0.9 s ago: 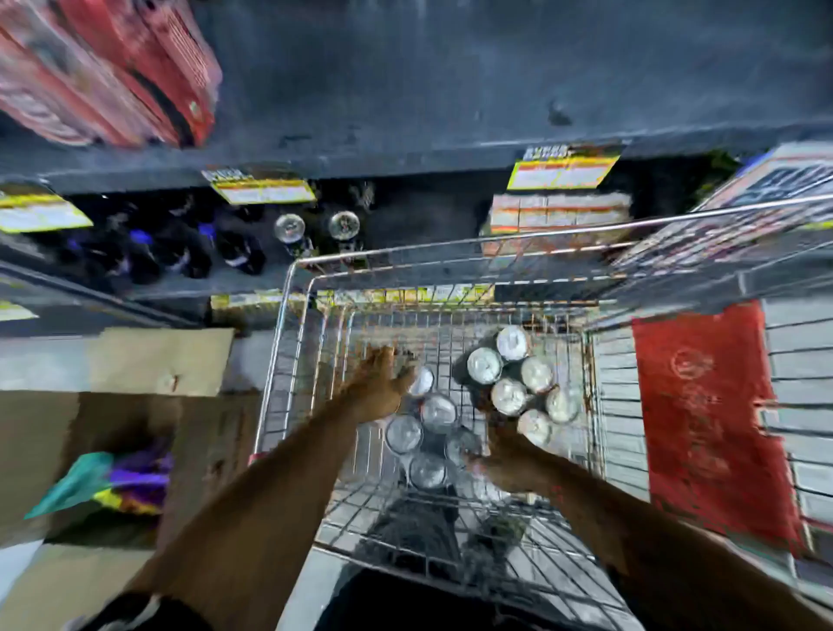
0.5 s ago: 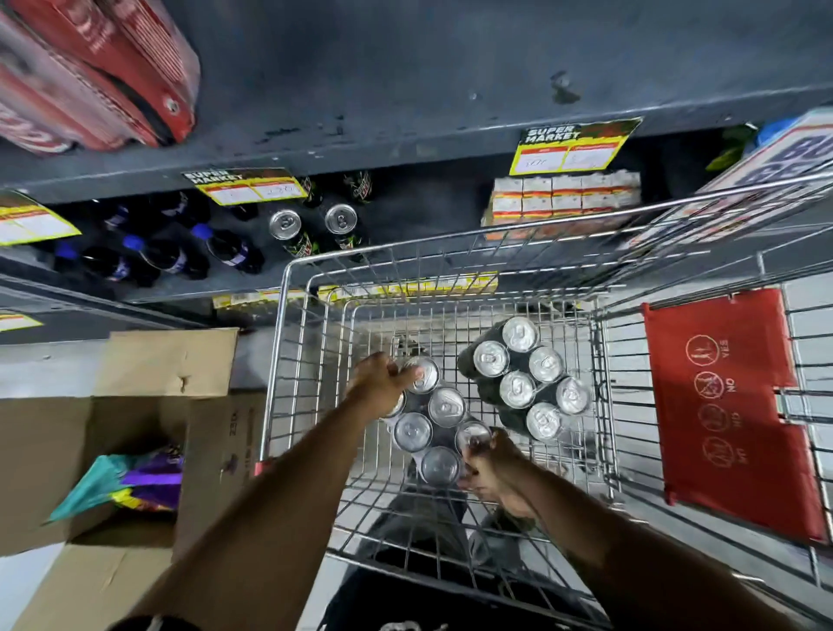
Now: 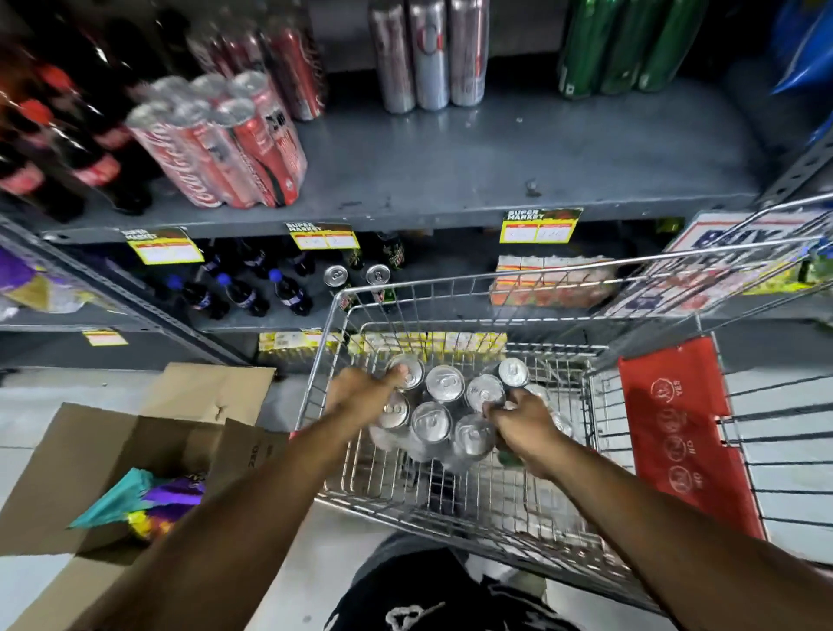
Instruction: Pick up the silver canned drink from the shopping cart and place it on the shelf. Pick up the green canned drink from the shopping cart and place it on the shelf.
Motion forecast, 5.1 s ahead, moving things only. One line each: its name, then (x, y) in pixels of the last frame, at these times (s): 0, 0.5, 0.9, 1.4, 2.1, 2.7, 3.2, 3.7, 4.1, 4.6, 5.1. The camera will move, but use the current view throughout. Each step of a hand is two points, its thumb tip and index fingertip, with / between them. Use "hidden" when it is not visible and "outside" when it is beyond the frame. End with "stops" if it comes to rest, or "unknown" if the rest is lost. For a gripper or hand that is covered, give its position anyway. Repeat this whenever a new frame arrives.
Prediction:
six-pack of silver cans: (436, 414) (481, 288) (451, 192) (370, 122) stops
six-pack of green cans: (531, 397) (531, 397) (531, 397) (531, 397) (531, 397) (509, 383) (508, 388) (530, 336) (579, 140) (571, 112) (572, 115)
left hand: (406, 357)/(394, 394) (394, 167)/(393, 187) (364, 92)/(350, 120) (299, 74)/(292, 88) (423, 235)/(420, 222) (491, 359)/(481, 350) (487, 358)/(478, 358) (494, 311)/(480, 324) (530, 90)/(501, 110) (530, 62)/(517, 98) (522, 184)/(506, 155)
right hand: (486, 401)/(490, 396) (580, 187)/(579, 203) (552, 75)/(556, 68) (433, 71)/(433, 75) (493, 182)/(487, 181) (534, 426)/(531, 432) (536, 413)/(533, 428) (581, 306)/(585, 324) (652, 51)/(656, 64) (629, 41)/(640, 51) (599, 168)/(628, 112)

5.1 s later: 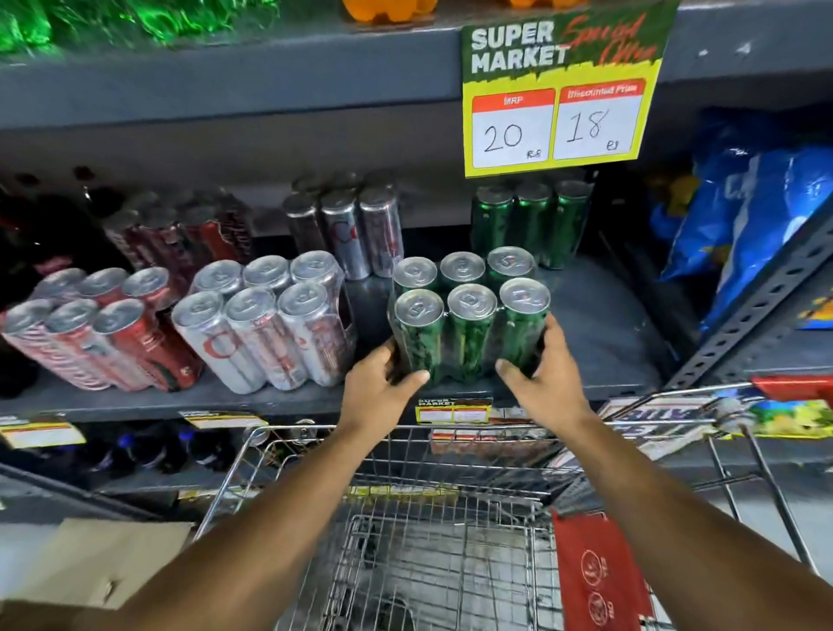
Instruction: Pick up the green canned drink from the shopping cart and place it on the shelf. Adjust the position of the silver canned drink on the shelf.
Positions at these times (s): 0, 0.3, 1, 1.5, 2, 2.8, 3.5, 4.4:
six-pack of silver cans: (264, 321) (264, 321) (264, 321) (264, 321) (264, 321) (272, 320) (327, 316) (329, 320)
six-pack of green cans: (469, 314) (474, 313) (554, 313) stops
left hand: (426, 377)/(412, 343) (437, 375)/(423, 350) (508, 372)/(493, 347) (512, 369)/(496, 343) (477, 377)/(455, 339) (244, 377)/(235, 355) (290, 372)/(275, 340) (286, 373)/(274, 337)
right hand: (500, 364)/(522, 312) (511, 360)/(534, 316) (585, 361)/(631, 340) (591, 359)/(629, 331) (587, 361)/(650, 307) (317, 368)/(333, 330) (364, 368)/(386, 329) (366, 370)/(388, 333)

